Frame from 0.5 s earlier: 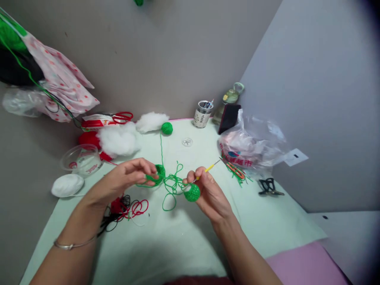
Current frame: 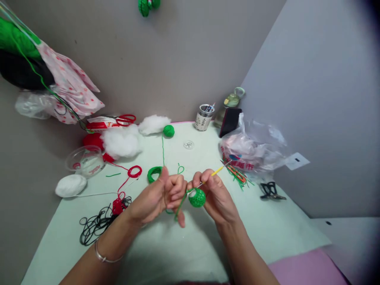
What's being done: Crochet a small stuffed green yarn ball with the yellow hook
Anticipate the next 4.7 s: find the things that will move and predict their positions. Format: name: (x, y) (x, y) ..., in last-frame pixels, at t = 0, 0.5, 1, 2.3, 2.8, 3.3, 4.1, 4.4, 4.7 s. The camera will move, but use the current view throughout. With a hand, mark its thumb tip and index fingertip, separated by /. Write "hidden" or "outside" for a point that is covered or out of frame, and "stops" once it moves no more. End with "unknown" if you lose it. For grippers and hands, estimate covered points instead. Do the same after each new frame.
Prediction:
yellow crochet hook: (216, 172) (224, 174) (222, 199) (217, 176) (219, 175) (217, 180) (221, 175) (220, 172) (219, 171)
small stuffed green crochet ball: (197, 198) (194, 187) (190, 178) (180, 185) (178, 187) (187, 185) stops
left hand: (169, 162)/(173, 192) (191, 191)/(188, 173) (193, 182)/(182, 156) (180, 182)/(185, 163) (177, 177)/(191, 168) (190, 190)/(189, 164) (188, 193)/(188, 169) (187, 191)/(186, 164) (187, 192)/(187, 162)
right hand: (209, 176)/(203, 182) (211, 174)/(204, 178) (200, 185)/(196, 178) (209, 173)/(201, 176) (208, 173)/(201, 175) (203, 179)/(195, 177) (210, 176)/(199, 180) (211, 172)/(201, 177) (212, 169)/(202, 177)

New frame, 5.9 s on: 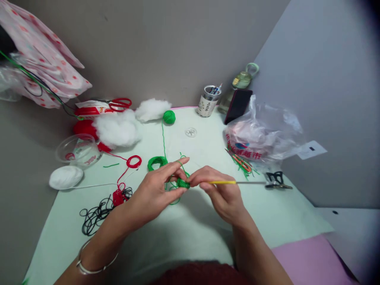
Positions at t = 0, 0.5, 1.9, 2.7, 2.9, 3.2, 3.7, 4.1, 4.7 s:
yellow crochet hook: (222, 182) (210, 216) (216, 217) (229, 208) (232, 198) (234, 185) (226, 168) (223, 166) (224, 173)
small stuffed green crochet ball: (183, 184) (184, 172) (192, 176) (190, 178) (188, 177) (184, 177) (180, 180) (177, 181) (190, 178)
left hand: (185, 186)/(192, 163) (186, 173)/(182, 153) (190, 171)/(187, 153) (195, 172)/(192, 152) (192, 174)/(189, 151) (189, 173)/(189, 151) (185, 174)/(193, 158) (183, 168)/(196, 163) (197, 183)/(195, 157)
right hand: (198, 184)/(188, 187) (191, 188)/(183, 182) (197, 187)/(188, 182) (200, 185)/(194, 182) (202, 183)/(197, 178) (206, 179)/(200, 175) (212, 168)/(205, 170) (212, 165)/(205, 170) (205, 172)/(199, 170)

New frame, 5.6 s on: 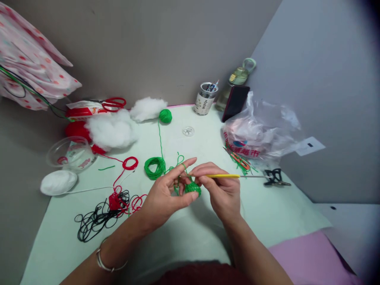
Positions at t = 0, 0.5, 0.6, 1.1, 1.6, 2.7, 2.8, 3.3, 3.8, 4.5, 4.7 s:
yellow crochet hook: (223, 176) (224, 176) (224, 171) (224, 172) (205, 210) (216, 218) (227, 206) (231, 169) (230, 171) (228, 177) (226, 178)
small stuffed green crochet ball: (192, 189) (187, 186) (187, 186) (183, 186) (178, 180) (183, 180) (184, 182) (185, 179) (186, 181) (188, 184) (187, 185)
left hand: (198, 193)/(194, 158) (194, 191)/(184, 154) (194, 191)/(186, 155) (188, 189)/(186, 155) (183, 180)/(182, 154) (190, 178)/(188, 158) (189, 179)/(187, 156) (190, 181)/(181, 156) (189, 178)/(186, 173) (192, 185)/(187, 161) (190, 186)/(183, 152)
right hand: (199, 177)/(195, 175) (199, 177)/(194, 176) (203, 174)/(198, 174) (204, 177)/(195, 179) (187, 187)/(176, 187) (192, 190)/(184, 187) (197, 187)/(190, 184) (214, 167)/(208, 168) (210, 170)/(203, 170) (203, 175)/(198, 175) (201, 178)/(195, 177)

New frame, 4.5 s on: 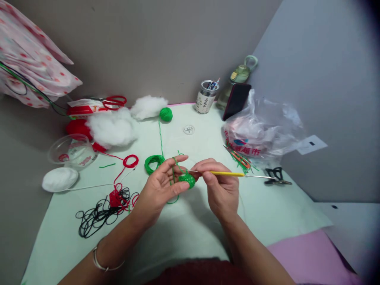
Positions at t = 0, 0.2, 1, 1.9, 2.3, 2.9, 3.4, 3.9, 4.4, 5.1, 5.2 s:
yellow crochet hook: (227, 173) (225, 175) (221, 169) (229, 174) (226, 181) (206, 220) (233, 188) (220, 166) stops
small stuffed green crochet ball: (187, 181) (186, 181) (185, 181) (181, 183) (179, 182) (184, 177) (180, 179) (175, 181) (173, 184) (182, 181) (182, 182)
left hand: (191, 182)/(187, 159) (190, 183)/(182, 150) (188, 184)/(184, 151) (188, 186)/(183, 151) (186, 185)/(182, 152) (186, 175)/(181, 152) (183, 179)/(183, 153) (178, 176)/(186, 158) (176, 172)/(190, 165) (193, 187)/(188, 160) (192, 188)/(188, 162)
right hand: (202, 172)/(197, 171) (200, 174)/(194, 173) (207, 171)/(197, 171) (210, 176)/(199, 180) (200, 182)/(189, 183) (190, 186)/(179, 185) (202, 180)/(197, 178) (206, 166)/(200, 170) (208, 165)/(201, 169) (203, 169)/(194, 172) (204, 168)/(195, 172)

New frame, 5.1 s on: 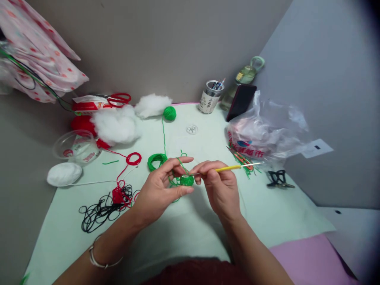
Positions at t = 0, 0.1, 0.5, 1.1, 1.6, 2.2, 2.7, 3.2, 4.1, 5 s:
yellow crochet hook: (224, 169) (223, 166) (225, 170) (226, 163) (229, 190) (241, 195) (230, 163) (230, 178) (226, 172) (221, 164)
left hand: (197, 186)/(193, 159) (196, 188)/(193, 161) (197, 193)/(198, 165) (194, 192)/(196, 164) (192, 184)/(191, 162) (191, 177)/(192, 156) (185, 173)/(195, 161) (195, 187)/(191, 157) (198, 190)/(193, 157) (192, 189)/(191, 158)
right hand: (208, 169)/(199, 172) (210, 168)/(200, 172) (210, 171)/(200, 173) (214, 166)/(203, 172) (199, 183)/(190, 181) (208, 181)/(204, 175) (218, 163)/(210, 167) (203, 173)/(195, 174) (207, 172)/(196, 172) (206, 169)/(197, 172)

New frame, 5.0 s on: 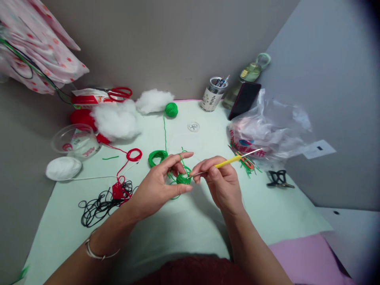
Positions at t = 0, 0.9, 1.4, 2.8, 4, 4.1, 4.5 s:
yellow crochet hook: (226, 162) (234, 174) (222, 211) (226, 163) (212, 216) (224, 208) (230, 172)
small stuffed green crochet ball: (183, 180) (185, 176) (191, 177) (185, 176) (193, 175) (192, 176) (184, 174)
left hand: (195, 186)/(194, 156) (195, 180)/(190, 152) (194, 170)/(194, 155) (195, 182)/(192, 156) (192, 171)/(195, 157) (192, 170)/(196, 157) (187, 175)/(190, 152)
right hand: (209, 167)/(200, 170) (209, 171)/(202, 173) (199, 180)/(192, 176) (209, 165)/(201, 168) (197, 184)/(187, 179) (200, 182)/(193, 178) (210, 169)/(203, 168)

